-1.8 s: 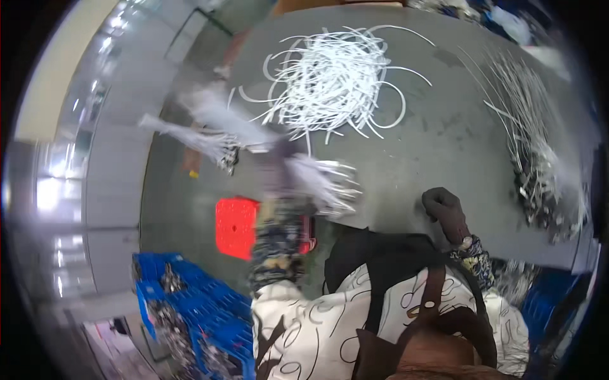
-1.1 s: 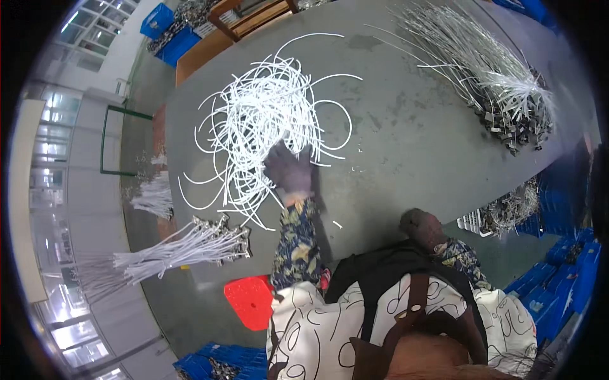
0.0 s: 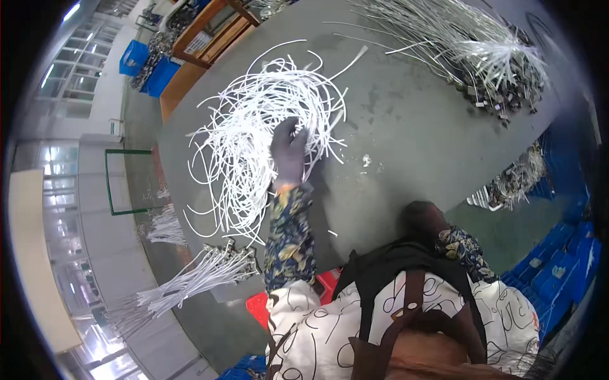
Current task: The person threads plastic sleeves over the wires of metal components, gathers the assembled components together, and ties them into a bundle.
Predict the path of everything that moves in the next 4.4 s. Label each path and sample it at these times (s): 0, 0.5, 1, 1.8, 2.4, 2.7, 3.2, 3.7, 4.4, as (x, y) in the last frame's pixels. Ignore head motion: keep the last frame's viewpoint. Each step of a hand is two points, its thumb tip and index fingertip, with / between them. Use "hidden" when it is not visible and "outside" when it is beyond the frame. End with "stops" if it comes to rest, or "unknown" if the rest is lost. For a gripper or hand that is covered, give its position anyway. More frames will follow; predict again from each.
pile of white plastic sleeves: (259, 138) (268, 137) (275, 132) stops
metal component with wire: hidden hidden hidden hidden (454, 131) (441, 138) (441, 131) (468, 159) (475, 196)
white plastic sleeve: hidden hidden hidden hidden hidden hidden (365, 144) (362, 139) (359, 87)
white plastic sleeve: hidden hidden (348, 73) (369, 112) (365, 108) (373, 106) (397, 110) stops
left hand: (305, 132)/(293, 120) (316, 150)/(299, 138) (337, 131)/(329, 131) (350, 167)/(350, 171) (363, 146)/(355, 148) (360, 137)/(352, 138) (387, 153)/(380, 153) (374, 161)/(367, 152) (397, 98)/(394, 98)
right hand: (411, 220)/(408, 215) (412, 221)/(408, 215) (412, 215)/(410, 211) (486, 132)/(482, 134) (449, 191)/(456, 183) (446, 188)/(452, 179) (426, 187)/(435, 176) (459, 215)/(458, 210) (480, 264)/(479, 271)

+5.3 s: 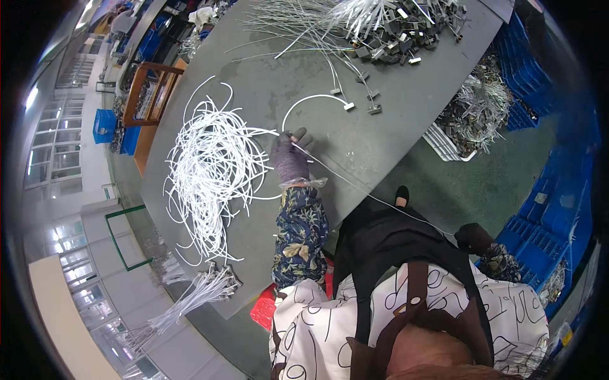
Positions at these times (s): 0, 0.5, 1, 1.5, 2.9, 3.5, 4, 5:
metal component with wire: (371, 197) (335, 163) (290, 95) stops
white plastic sleeve: (262, 132) (307, 145) (290, 95) stops
metal component with wire: (331, 68) (331, 68) (331, 68) (341, 103) (304, 107) (282, 115) stops
white plastic sleeve: (288, 112) (288, 112) (291, 111) (274, 121) (304, 106) (282, 115) stops
metal component with wire: hidden hidden hidden hidden (345, 76) (345, 74) (404, 149) (389, 179)
white plastic sleeve: hidden hidden hidden hidden hidden (271, 174) (264, 130) (261, 135)
left hand: (288, 134)/(293, 134) (341, 156)/(342, 155) (304, 158)/(300, 163) (324, 138)/(320, 135) (355, 146)/(355, 140) (281, 175)/(279, 173) (308, 112)/(314, 112) (285, 119)/(289, 118)
right hand: (460, 244)/(460, 242) (426, 208)/(426, 202) (344, 119)/(354, 106) (372, 170)/(372, 167) (388, 170)/(388, 165) (365, 114)/(367, 111) (446, 239)/(450, 239) (458, 242)/(463, 247)

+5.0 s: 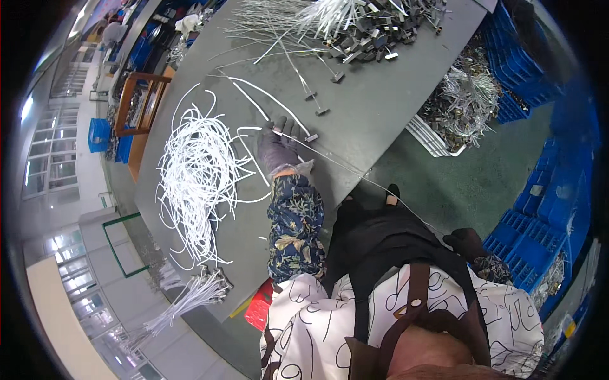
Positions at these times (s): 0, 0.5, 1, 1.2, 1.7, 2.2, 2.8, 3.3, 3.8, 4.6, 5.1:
metal component with wire: (366, 179) (348, 155) (290, 119) (254, 110) (254, 110) (254, 110) (254, 110) (254, 110) (254, 110) (254, 110) hidden
white plastic sleeve: (242, 141) (285, 112) (290, 119) (254, 110) (254, 110) (254, 110) (254, 110) (254, 110) (254, 110) (254, 110) hidden
metal component with wire: hidden hidden (306, 82) (306, 82) (318, 72) (357, 151) (357, 172) (327, 162) (254, 134) (254, 134) hidden
white plastic sleeve: hidden hidden hidden hidden (211, 192) (278, 124) (240, 118) (315, 157) (254, 134) (254, 134) hidden
metal component with wire: hidden hidden hidden hidden hidden (301, 63) (301, 63) (301, 63) (301, 63) (360, 170) (351, 173)
white plastic sleeve: hidden hidden hidden hidden hidden hidden hidden hidden hidden (264, 120) (230, 127)
left hand: (264, 124)/(270, 122) (351, 154)/(359, 157) (350, 155)/(346, 147) (272, 151)/(266, 157) (197, 184)/(199, 185) (308, 133)/(313, 133) (254, 114)/(256, 113) (379, 187)/(381, 184) (268, 147)/(263, 155) (323, 130)/(329, 128) (245, 123)/(253, 123)
right hand: (447, 240)/(452, 245) (438, 235)/(444, 237) (363, 165)/(362, 158) (331, 145)/(333, 126) (349, 110)/(349, 109) (413, 223)/(412, 217) (443, 225)/(446, 234) (434, 225)/(436, 224) (332, 146)/(336, 131) (419, 218)/(421, 218) (446, 222)/(449, 230)

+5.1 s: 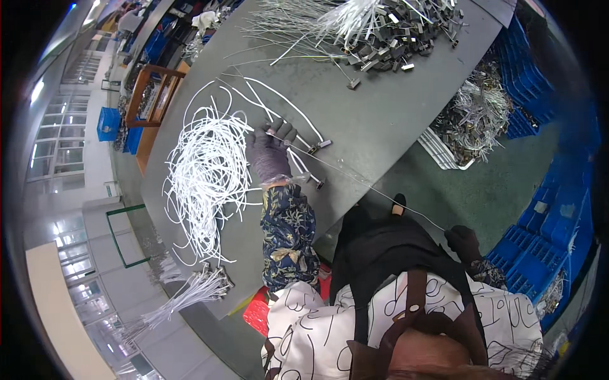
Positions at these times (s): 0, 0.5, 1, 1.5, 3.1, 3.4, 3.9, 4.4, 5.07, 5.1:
metal component with wire: (360, 180) (337, 166) (284, 116) hidden hidden hidden hidden hidden hidden hidden
white plastic sleeve: (243, 128) (300, 147) (284, 116) hidden hidden hidden hidden hidden hidden hidden
metal component with wire: (333, 60) (333, 60) (333, 60) (338, 84) (344, 159) (308, 102) (302, 96) stops
white plastic sleeve: hidden hidden (252, 148) (273, 155) (313, 140) (308, 102) (302, 96) stops
metal component with wire: hidden hidden hidden hidden hidden hidden (329, 55) (371, 114) (384, 167) (384, 167)
white plastic sleeve: hidden hidden hidden hidden (260, 200) (260, 200) (252, 191) (291, 135) (260, 109) (259, 109)
left hand: (258, 125)/(265, 125) (322, 151)/(334, 151) (265, 147)/(265, 154) (307, 162)/(312, 158) (334, 152)/(342, 149) (343, 152)/(340, 146) (296, 199)/(292, 195) (353, 152)/(350, 144) (274, 108)/(279, 109) (275, 107)/(279, 108)
right hand: (450, 233)/(452, 242) (434, 216)/(438, 223) (348, 123)/(353, 102) (369, 130)/(370, 128) (437, 227)/(440, 226) (349, 161)/(353, 146) (357, 86)/(360, 74) (394, 159)/(397, 162) (455, 231)/(456, 236) (456, 231)/(457, 235)

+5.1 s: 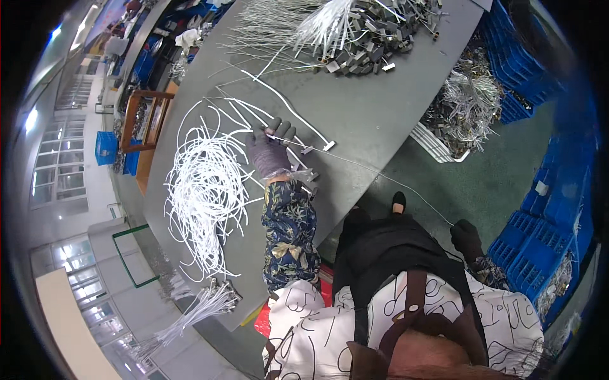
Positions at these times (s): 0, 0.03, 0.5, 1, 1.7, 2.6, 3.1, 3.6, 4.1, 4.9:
metal component with wire: (376, 172) (375, 172) (373, 177) (367, 163) (282, 145) hidden hidden hidden hidden hidden
white plastic sleeve: (243, 131) (242, 132) (240, 144) (269, 134) (282, 145) hidden hidden hidden hidden hidden
metal component with wire: hidden hidden hidden hidden hidden hidden hidden hidden (363, 161) (354, 212)
white plastic sleeve: hidden hidden hidden hidden (237, 148) (240, 140) (247, 126) (263, 130) (278, 129) (246, 137)
metal component with wire: hidden hidden hidden hidden hidden hidden (307, 107) (322, 122) (331, 117) (331, 117)
left hand: (258, 126)/(264, 126) (259, 125)/(264, 126) (260, 138)/(264, 139) (333, 163)/(334, 161) (264, 153)/(260, 157) (275, 169)/(282, 169) (286, 162)/(292, 162) (325, 145)/(326, 140) (338, 136)/(343, 137) (286, 140)/(292, 140)
right hand: (454, 228)/(455, 233) (455, 228)/(456, 232) (458, 232)/(459, 236) (447, 223)/(449, 227) (337, 161)/(337, 135) (381, 68)/(399, 53) (349, 110)/(340, 83) (357, 128)/(362, 123) (372, 178)/(372, 167) (450, 239)/(454, 240)

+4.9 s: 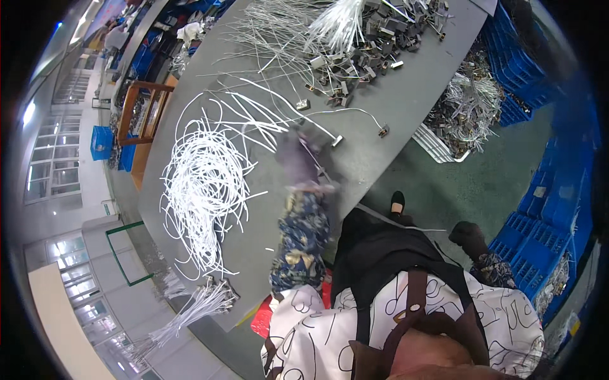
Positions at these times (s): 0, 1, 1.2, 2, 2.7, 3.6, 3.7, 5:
metal component with wire: (362, 207) (364, 217) (372, 208) (291, 132) (283, 130) hidden hidden hidden
white plastic sleeve: (252, 126) (271, 132) (290, 138) (291, 132) (283, 130) hidden hidden hidden
metal component with wire: (338, 111) (338, 111) (338, 111) (338, 111) (346, 119) (377, 184) (378, 171) hidden
white plastic sleeve: hidden hidden (249, 194) (249, 194) (249, 188) (283, 158) (294, 117) hidden
left hand: (295, 131)/(301, 132) (308, 165)/(319, 165) (338, 183)/(345, 180) (309, 141)/(311, 143) (276, 193)/(280, 194) (300, 133)/(301, 132) (359, 164)/(363, 158) (246, 179)/(253, 182)
right hand: (453, 237)/(456, 238) (460, 252)/(463, 249) (445, 256)/(448, 252) (348, 172)/(341, 156) (394, 146)/(393, 146) (447, 245)/(452, 246) (447, 244)/(447, 242) (303, 130)/(306, 126)

